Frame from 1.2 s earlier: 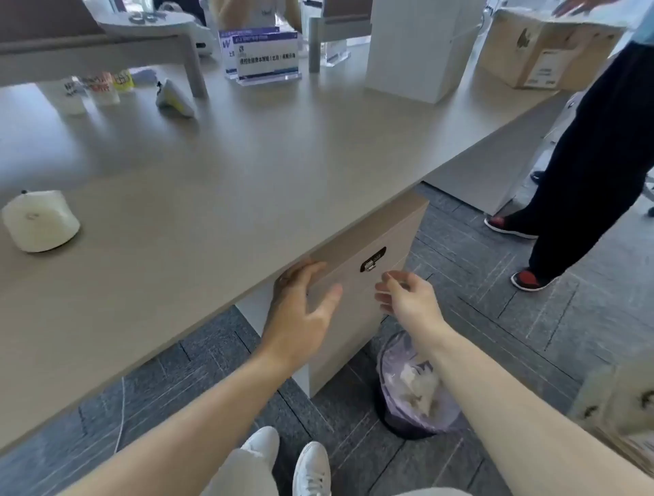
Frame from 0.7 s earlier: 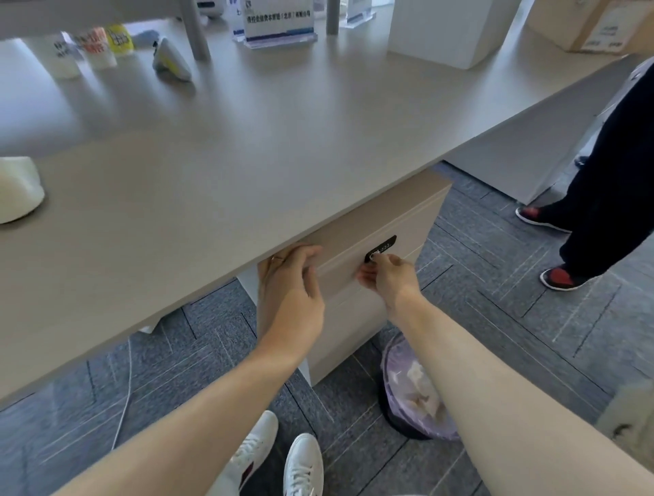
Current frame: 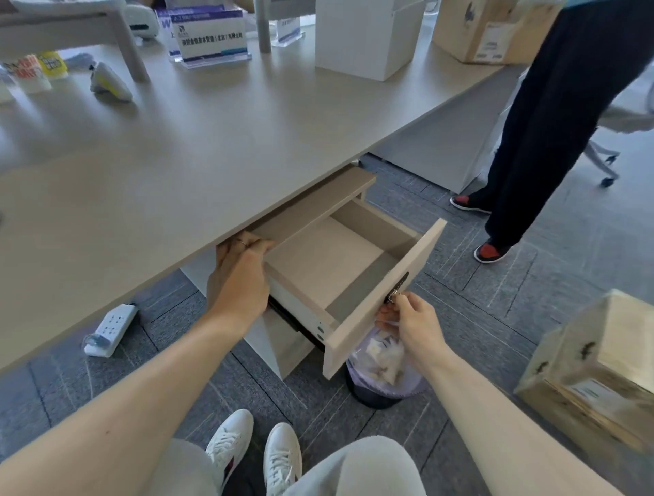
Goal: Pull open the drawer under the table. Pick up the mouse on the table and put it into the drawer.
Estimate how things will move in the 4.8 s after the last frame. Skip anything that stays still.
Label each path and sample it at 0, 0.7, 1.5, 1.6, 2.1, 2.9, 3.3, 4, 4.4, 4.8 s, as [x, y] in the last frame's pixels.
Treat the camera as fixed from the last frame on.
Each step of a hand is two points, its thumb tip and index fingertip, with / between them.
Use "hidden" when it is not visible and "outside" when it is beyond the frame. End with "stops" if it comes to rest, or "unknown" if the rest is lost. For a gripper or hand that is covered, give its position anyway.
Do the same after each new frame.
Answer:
light wood drawer with black lock: [353, 274] [365, 292] [346, 266] stops
white computer mouse: outside outside outside outside outside outside [40, 179] [399, 247] [378, 259] [352, 259]
left hand: [254, 265]/[271, 239] [252, 267]/[268, 242] [272, 208]/[269, 197] [202, 167]/[206, 162] outside outside outside [269, 241]/[279, 239] [300, 258]/[283, 233] [291, 256]/[286, 235]
right hand: [396, 296]/[384, 302] [434, 325]/[422, 332] [473, 227]/[455, 241] [450, 202]/[432, 220] [104, 153]/[123, 175] outside [22, 201]/[49, 143] [380, 269]/[420, 226] [362, 278]/[398, 241] [357, 279]/[368, 250]

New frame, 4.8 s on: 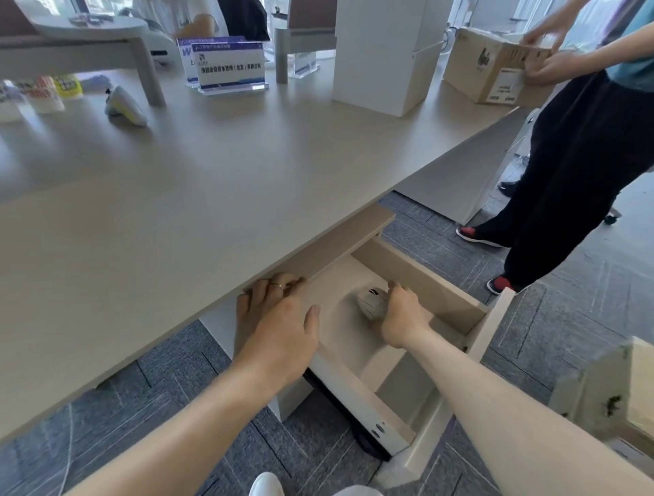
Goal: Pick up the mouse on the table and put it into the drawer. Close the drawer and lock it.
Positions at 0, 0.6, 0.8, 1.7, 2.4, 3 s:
light wood drawer with black lock: [399, 353] [399, 353] [399, 353] [394, 351] [353, 304] [336, 278]
white computer mouse: [375, 305] [367, 310] [373, 320] [373, 320] [373, 320] hidden
left hand: [314, 305]/[307, 278] [310, 309]/[303, 284] [306, 311]/[304, 284] [284, 315]/[303, 284] [276, 320]/[301, 277] [276, 320]/[301, 276]
right hand: [378, 326]/[390, 293] [364, 335]/[382, 296] [379, 310]/[408, 267] [454, 367]/[443, 356] [369, 308]/[372, 300] [334, 284]/[330, 276]

